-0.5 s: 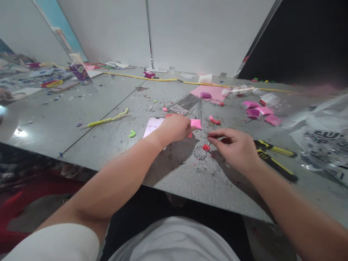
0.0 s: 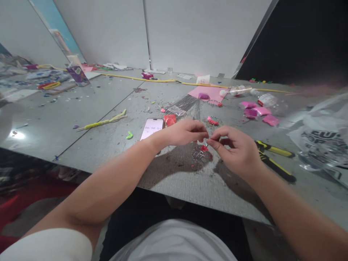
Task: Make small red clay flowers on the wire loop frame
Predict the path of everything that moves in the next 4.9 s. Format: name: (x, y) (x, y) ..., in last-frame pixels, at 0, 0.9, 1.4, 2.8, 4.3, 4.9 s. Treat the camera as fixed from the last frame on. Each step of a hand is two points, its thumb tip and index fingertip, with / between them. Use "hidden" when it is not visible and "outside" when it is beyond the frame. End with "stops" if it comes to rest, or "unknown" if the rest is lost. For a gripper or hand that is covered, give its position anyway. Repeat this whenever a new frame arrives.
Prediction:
tiny red clay flower bud: hidden hidden hidden (215, 147) (227, 147) (236, 157)
left hand: (210, 136)/(205, 141) (206, 141)/(206, 145) (207, 142)/(205, 146) (214, 149)/(211, 151) (229, 151)/(226, 150) (235, 159)/(236, 159)
right hand: (209, 140)/(211, 142) (209, 141)/(205, 140) (212, 141)/(205, 140) (213, 153)/(218, 142) (235, 152)/(239, 142) (233, 159)/(235, 148)

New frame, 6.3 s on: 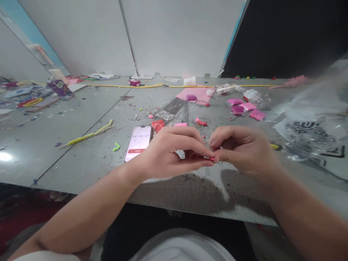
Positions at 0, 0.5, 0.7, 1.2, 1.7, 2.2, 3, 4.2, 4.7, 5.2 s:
lump of coral-red clay: hidden hidden hidden hidden hidden hidden (172, 138) (190, 135) (185, 139) (173, 138)
tiny red clay flower bud: (213, 159) (210, 163) (209, 162) (209, 165) (210, 163) (205, 148) hidden (180, 174) stops
left hand: (215, 167)/(214, 160) (211, 175)/(213, 165) (210, 170)/(213, 164) (210, 173)/(210, 167) (213, 172)/(211, 164) (211, 159)/(199, 150) (179, 167)/(180, 171) (196, 138)/(188, 137) (196, 142)/(192, 144) (174, 139)/(175, 134)
right hand: (208, 157)/(215, 149) (207, 161)/(214, 153) (207, 159)/(215, 152) (208, 163)/(215, 154) (209, 163)/(217, 155) (205, 149)/(214, 151) (203, 138)/(211, 144) (197, 139)/(195, 137) (198, 143)/(198, 147) (205, 134)/(205, 137)

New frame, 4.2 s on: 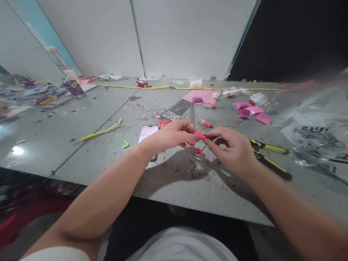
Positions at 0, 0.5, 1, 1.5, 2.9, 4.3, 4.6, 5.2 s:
lump of coral-red clay: (199, 135) (194, 138) (181, 138) hidden hidden hidden hidden (177, 138)
tiny red clay flower bud: (189, 171) (189, 171) (189, 171) (189, 171) (189, 171) (189, 171) (189, 171) (195, 164)
left hand: (204, 138)/(196, 137) (204, 142)/(199, 144) (181, 139)/(182, 134) (196, 131)/(190, 136) (212, 146)/(202, 151) (205, 133)/(199, 137) (187, 160)/(192, 160) (185, 168)/(193, 175)
right hand: (204, 139)/(202, 137) (206, 143)/(206, 147) (212, 134)/(212, 138) (211, 136)/(207, 137) (210, 147)/(206, 145) (212, 138)/(213, 141) (213, 138)/(216, 141) (213, 139)/(217, 146)

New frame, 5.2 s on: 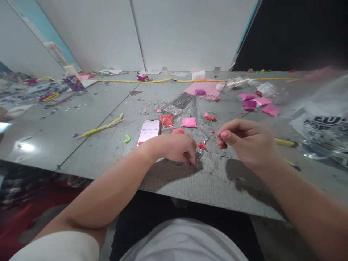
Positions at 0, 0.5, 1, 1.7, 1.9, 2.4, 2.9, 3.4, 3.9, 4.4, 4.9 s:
tiny red clay flower bud: (196, 157) (201, 151) (215, 138) (215, 144) (215, 144) (216, 145) (216, 150) (217, 150) (217, 155) (217, 148) (217, 145)
left hand: (187, 162)/(195, 169) (200, 154)/(202, 156) (214, 146)/(215, 140) (213, 154)/(217, 145) (212, 154)/(215, 146) (212, 155)/(220, 146) (214, 160)/(221, 154) (215, 159)/(224, 153) (215, 166)/(224, 159) (218, 161)/(220, 151) (221, 156)/(218, 148)
right hand: (216, 132)/(220, 139) (222, 129)/(225, 134) (222, 142)/(227, 145) (221, 143)/(224, 150) (219, 144)/(224, 150) (219, 145)/(223, 151) (221, 149)/(225, 159) (221, 149)/(225, 160) (220, 152)/(224, 161) (218, 145)/(223, 146) (220, 140)/(226, 145)

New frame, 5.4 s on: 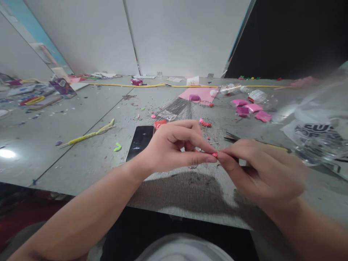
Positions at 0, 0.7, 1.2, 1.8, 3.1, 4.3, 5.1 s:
lump of coral-red clay: hidden (172, 139) (175, 138) (174, 140) (184, 159) hidden hidden
left hand: (221, 170)/(217, 158) (187, 177)/(189, 182) (178, 141)/(183, 141) (177, 142)/(178, 138) (203, 151)/(199, 154) (179, 139)/(183, 141) (180, 156)/(184, 159)
right hand: (217, 151)/(222, 160) (217, 144)/(225, 156) (215, 144)/(223, 155) (210, 143)/(216, 153) (204, 152)/(206, 156) (207, 138)/(205, 139) (205, 142)/(208, 143)

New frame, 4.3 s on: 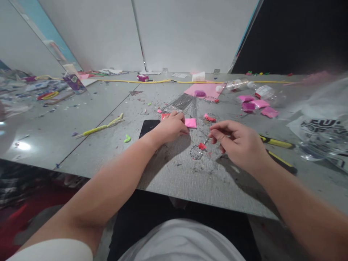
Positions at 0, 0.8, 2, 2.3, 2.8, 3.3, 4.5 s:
left hand: (184, 133)/(188, 135) (185, 148)/(188, 151) (212, 141)/(208, 144) (208, 145)/(202, 148) (209, 141)/(205, 143) (209, 140)/(204, 146) (212, 138)/(203, 144)
right hand: (212, 130)/(210, 132) (209, 134)/(212, 135) (213, 144)/(206, 142) (210, 145)/(207, 146) (205, 142)/(211, 140) (211, 143)/(205, 140) (215, 135)/(214, 126)

